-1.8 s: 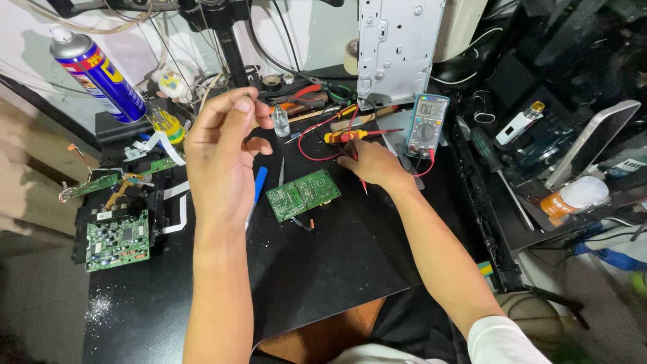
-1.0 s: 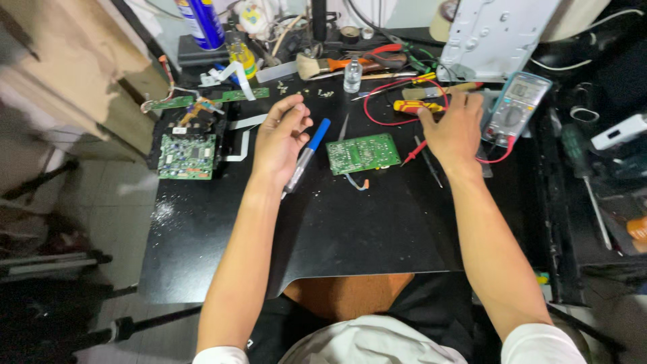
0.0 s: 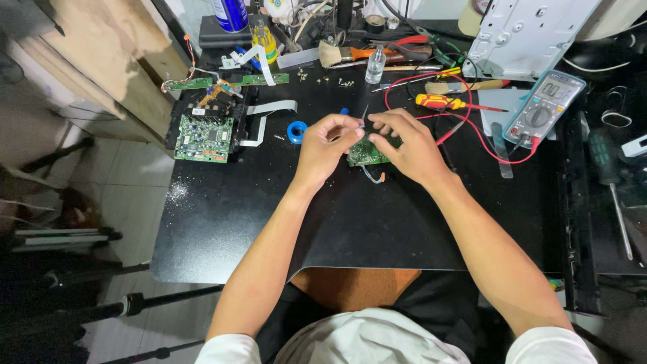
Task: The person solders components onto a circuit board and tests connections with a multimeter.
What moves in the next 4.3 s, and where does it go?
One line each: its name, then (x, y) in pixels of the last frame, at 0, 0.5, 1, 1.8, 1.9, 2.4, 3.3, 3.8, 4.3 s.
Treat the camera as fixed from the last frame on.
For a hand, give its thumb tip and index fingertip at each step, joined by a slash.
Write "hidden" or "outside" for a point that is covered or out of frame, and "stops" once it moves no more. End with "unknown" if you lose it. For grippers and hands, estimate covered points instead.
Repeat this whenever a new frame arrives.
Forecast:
green and tan power supply circuit board: (368, 153) (368, 153) (385, 147) (359, 104) (357, 104) (345, 101) (311, 96) (309, 95) (308, 90)
small black capacitor: (364, 127) (371, 133) (402, 107) (408, 99) (395, 104) (384, 115) (322, 69) (322, 91) (325, 91)
left hand: (360, 132)/(358, 127) (372, 140)/(366, 136) (378, 170)/(375, 142) (331, 111)/(362, 109) (324, 108)/(361, 107) (312, 105)/(353, 97) (270, 100)/(307, 88) (260, 96)/(305, 85) (252, 93)/(302, 81)
right hand: (372, 140)/(372, 120) (376, 138)/(378, 130) (405, 113)/(403, 100) (412, 105)/(417, 97) (401, 112)/(405, 103) (389, 121)/(391, 113) (333, 72)/(328, 60) (333, 91)/(328, 78) (338, 91)/(331, 80)

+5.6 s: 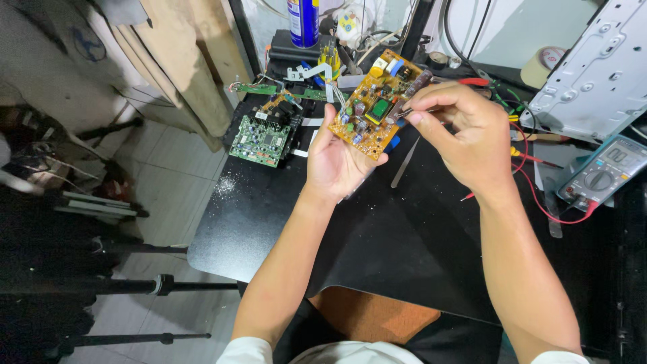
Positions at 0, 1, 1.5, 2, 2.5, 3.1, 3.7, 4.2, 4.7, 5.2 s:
green and tan power supply circuit board: (379, 104) (407, 11) (407, 12) (408, 15) (406, 13) (405, 17) (406, 18) (408, 21) stops
small black capacitor: (405, 113) (426, 58) (432, 57) (442, 52) (420, 58) (412, 53) (413, 53) (415, 54) stops
left hand: (323, 106)/(372, 98) (336, 21)/(393, 13) (334, 21)/(393, 11) (336, 20)/(391, 8) (337, 19)/(392, 2) (338, 20)/(394, 11) (345, 19)/(393, 6) (351, 20)/(398, 11) stops
right hand: (413, 117)/(418, 105) (430, 64)/(441, 54) (438, 62)/(455, 46) (449, 55)/(458, 45) (426, 61)/(438, 52) (418, 59)/(429, 47) (419, 59)/(426, 49) (421, 58)/(428, 42) (422, 60)/(429, 45) (420, 60)/(429, 51)

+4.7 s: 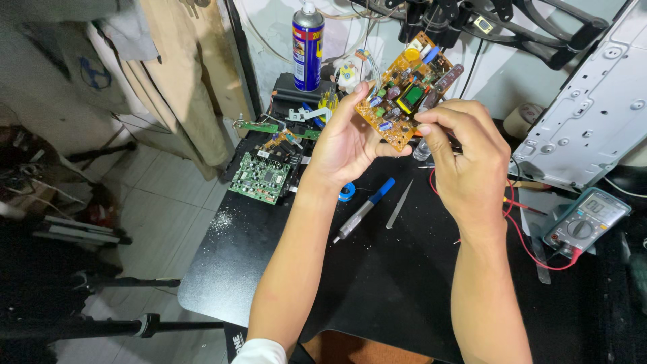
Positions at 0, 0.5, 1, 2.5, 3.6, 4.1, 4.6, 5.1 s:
small black capacitor: (416, 121) (416, 123) (416, 123) (418, 108) stops

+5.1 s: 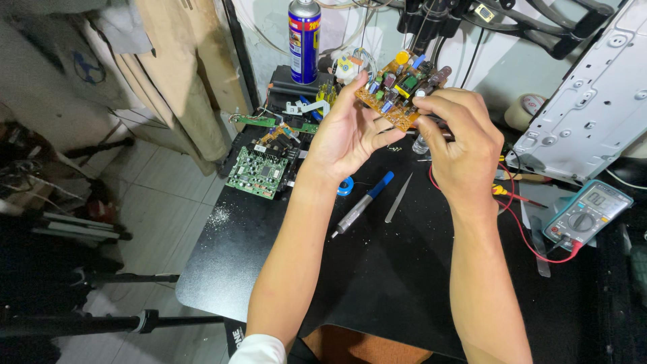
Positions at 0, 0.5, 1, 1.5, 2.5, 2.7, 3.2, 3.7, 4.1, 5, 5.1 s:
green and tan power supply circuit board: (400, 91) (397, 93) (397, 90) (403, 92) (418, 103) (431, 102) (468, 114) (481, 122) (498, 138) (459, 229) (464, 234)
left hand: (357, 75)/(395, 78) (358, 75)/(396, 77) (355, 72)/(398, 79) (356, 72)/(393, 77) (360, 72)/(379, 102) (376, 81)/(373, 108) (410, 118)/(410, 82) (408, 117)/(411, 85) (415, 121)/(423, 98) (411, 213)/(398, 180) (413, 216)/(401, 182)
right hand: (417, 120)/(423, 100) (417, 119)/(424, 101) (416, 119)/(429, 98) (419, 117)/(425, 102) (422, 114)/(430, 94) (429, 110)/(433, 94) (445, 113)/(437, 98) (447, 114)/(449, 99) (456, 117)/(459, 106) (443, 208)/(444, 200) (443, 210)/(445, 202)

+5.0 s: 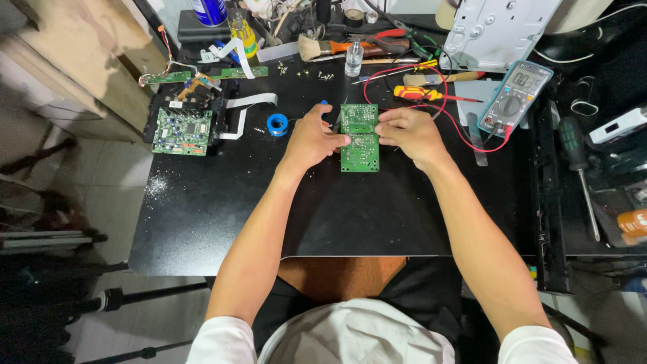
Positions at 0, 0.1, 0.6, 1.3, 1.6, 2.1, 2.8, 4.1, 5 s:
green and tan power supply circuit board: (359, 138) (361, 141) (382, 127) stops
blue-handled soldering iron: hidden hidden hidden hidden hidden outside outside (524, 96) (452, 100)
blue solder wire spool: (277, 124) (277, 124) (277, 124) hidden hidden hidden hidden hidden (339, 104)
left hand: (348, 142)/(331, 111) (350, 143)/(333, 112) (347, 123)/(328, 105) (626, 133)/(628, 111) outside outside outside (363, 104)/(372, 87) (349, 102)/(349, 95)
right hand: (380, 128)/(380, 121) (381, 130)/(382, 122) (396, 125)/(395, 122) outside outside outside outside (557, 92)/(527, 98) (467, 89)/(459, 94)

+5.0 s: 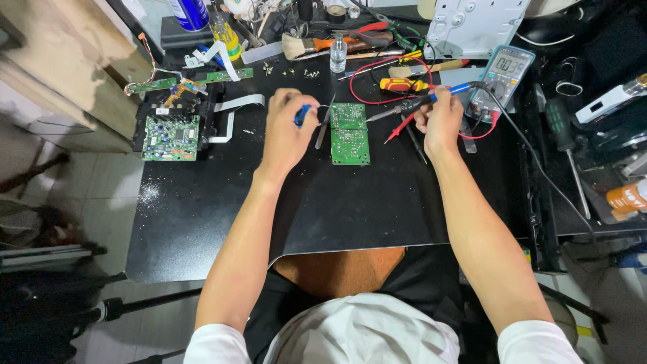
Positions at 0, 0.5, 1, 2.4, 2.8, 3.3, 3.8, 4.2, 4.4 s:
blue solder wire spool: (302, 115) (325, 113) (329, 109) (335, 113) stops
left hand: (314, 112)/(314, 105) (345, 115)/(348, 108) (343, 110)/(344, 105) (342, 115)/(345, 105) stops

